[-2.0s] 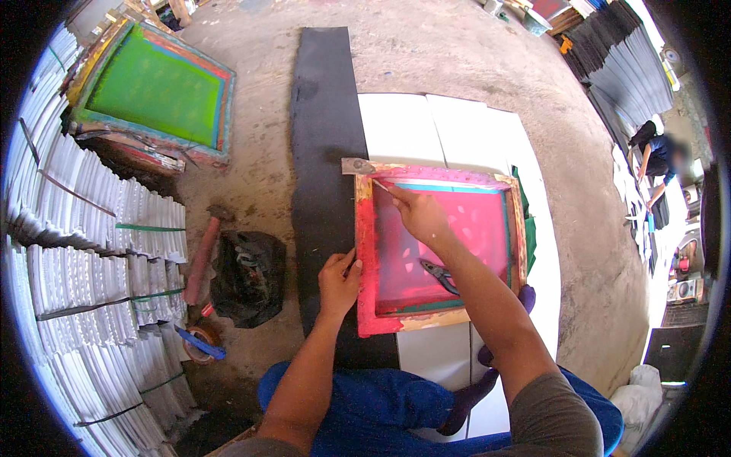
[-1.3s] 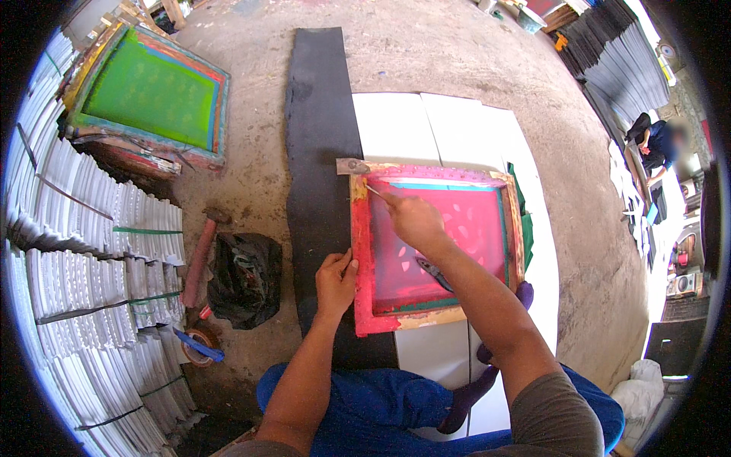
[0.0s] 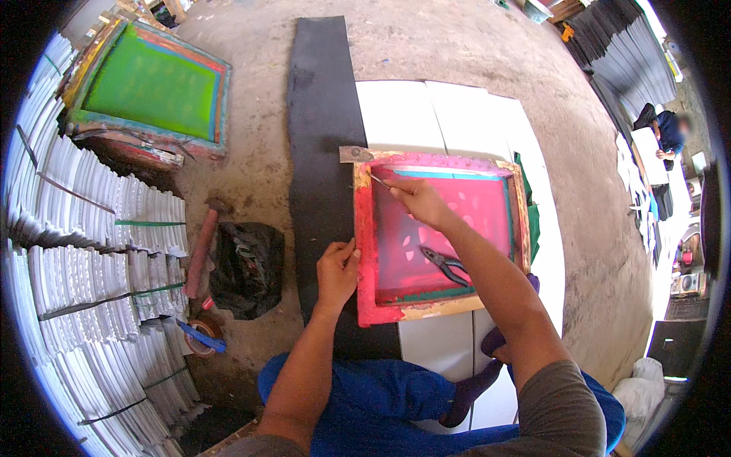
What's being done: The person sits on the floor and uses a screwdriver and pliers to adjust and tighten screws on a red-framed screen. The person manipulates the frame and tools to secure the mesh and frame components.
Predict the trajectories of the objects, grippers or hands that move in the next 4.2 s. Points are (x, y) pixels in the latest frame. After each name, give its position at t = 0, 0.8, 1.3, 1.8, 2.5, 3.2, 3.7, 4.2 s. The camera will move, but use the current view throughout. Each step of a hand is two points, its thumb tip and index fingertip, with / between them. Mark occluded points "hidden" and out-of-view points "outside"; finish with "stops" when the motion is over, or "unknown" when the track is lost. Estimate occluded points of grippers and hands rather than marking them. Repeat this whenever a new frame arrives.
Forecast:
red-handled screwdriver: (388, 186) (388, 199) (390, 198) (388, 197) (390, 212) (389, 210) (389, 209) (390, 219)
right hand: (393, 190)/(388, 177) (399, 216)/(391, 198) (393, 207)/(384, 190) (391, 204)/(385, 189) (398, 224)/(393, 211) (396, 222)/(389, 209) (391, 215)/(384, 206) (398, 230)/(393, 217)

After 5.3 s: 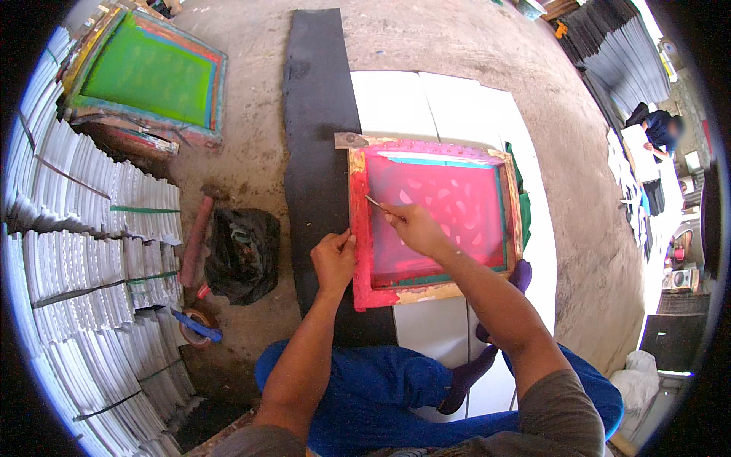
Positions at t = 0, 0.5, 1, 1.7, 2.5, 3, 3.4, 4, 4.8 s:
red-handled screwdriver: (385, 209) (389, 217) (385, 208) (385, 222) (384, 219) (383, 214) (382, 213) (380, 211) (384, 235)
right hand: (390, 220)/(382, 207) (390, 217)/(383, 212) (390, 217)/(382, 204) (394, 236)/(388, 221) (394, 229)/(383, 215) (395, 224)/(383, 210) (394, 223)/(381, 210) (394, 222)/(387, 210) (396, 251)/(390, 235)

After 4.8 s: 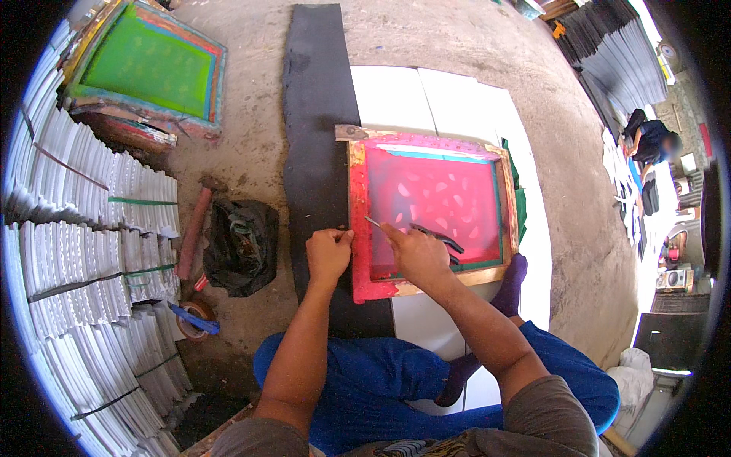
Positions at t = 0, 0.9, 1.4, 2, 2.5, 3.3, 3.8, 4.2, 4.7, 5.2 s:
right hand: (395, 242)/(389, 227) (392, 240)/(387, 229) (391, 246)/(386, 229) (391, 244)/(388, 228) (396, 245)/(386, 224) (392, 239)/(384, 224) (393, 235)/(383, 221) (394, 252)/(385, 233) (398, 260)/(389, 238) (393, 253)/(384, 239)

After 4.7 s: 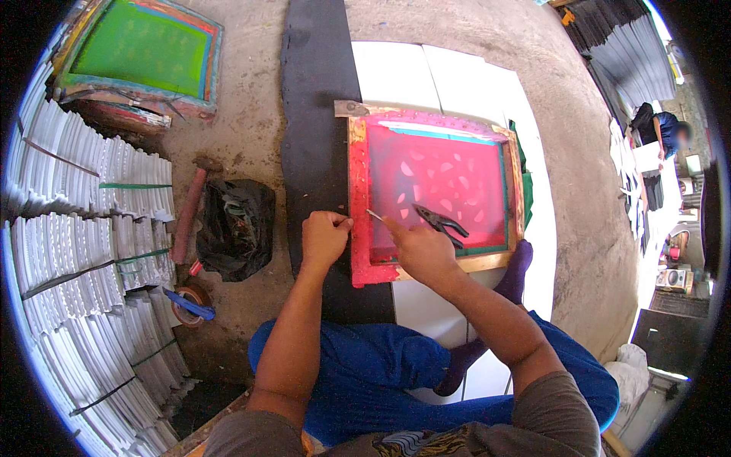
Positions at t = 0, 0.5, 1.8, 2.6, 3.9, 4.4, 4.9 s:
red-handled screwdriver: (385, 222) (384, 221) (384, 216) (385, 237) (386, 230) (383, 230) (384, 237)
right hand: (399, 243)/(390, 219) (394, 235)/(385, 221) (390, 225)/(382, 211) (397, 255)/(389, 235) (402, 246)/(387, 227) (399, 242)/(383, 227) (394, 247)/(384, 229)

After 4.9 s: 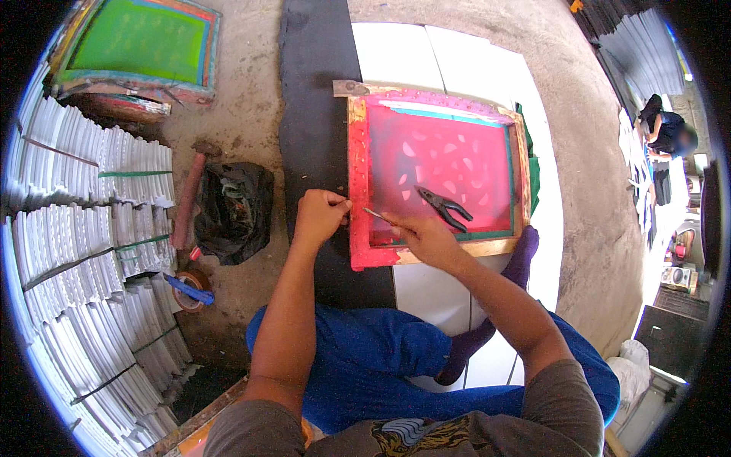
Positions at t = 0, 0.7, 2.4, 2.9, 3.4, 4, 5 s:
red-handled screwdriver: (385, 219) (385, 239) (384, 235) (387, 230) (388, 248) (385, 249) (383, 252)
right hand: (395, 229)/(385, 211) (398, 253)/(390, 233) (397, 246)/(387, 231) (399, 234)/(389, 230) (403, 261)/(395, 242) (400, 261)/(392, 245) (392, 261)/(383, 243)

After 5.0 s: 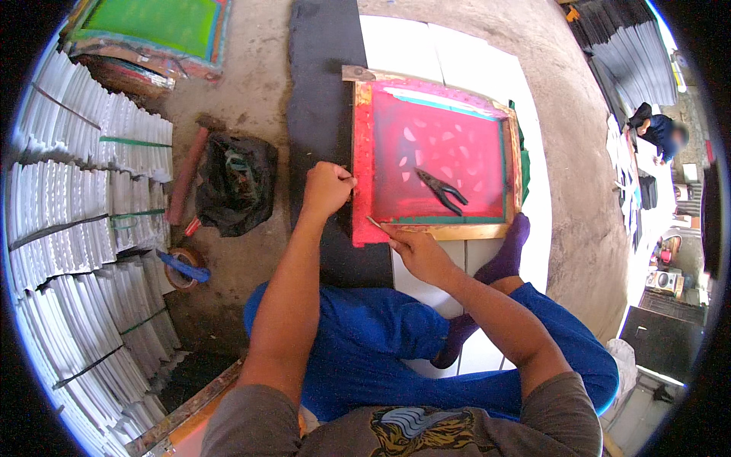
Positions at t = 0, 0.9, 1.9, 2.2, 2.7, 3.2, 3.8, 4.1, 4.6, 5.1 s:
red wooden printing screen with pink mesh: (437, 160) (439, 165) (429, 160) (440, 146) (439, 140) (426, 141) (424, 137) (435, 146) (445, 152) (446, 153)
red-handled screwdriver: (385, 230) (435, 179) (449, 140) stops
black-handled pliers: (441, 190) (441, 190) (441, 190) (441, 190) (441, 190) (453, 157) (478, 173) (491, 235) (487, 268) (482, 268)
left hand: (354, 177)/(349, 181) (356, 177)/(342, 181) (360, 203)/(333, 196) (405, 231)/(384, 215) (397, 221)/(398, 193) (398, 238)/(391, 211) (417, 238)/(410, 215) (410, 239)/(412, 202) (411, 257)/(415, 222) (441, 265)/(457, 231)
right hand: (391, 241)/(382, 224) (441, 200)/(443, 183) (461, 208)/(475, 198) (470, 191)/(490, 176) (463, 199)/(484, 175) (457, 158)/(450, 141) (466, 186)/(473, 180) (473, 217)/(471, 217) (474, 252)/(471, 255) (469, 261)/(467, 267)

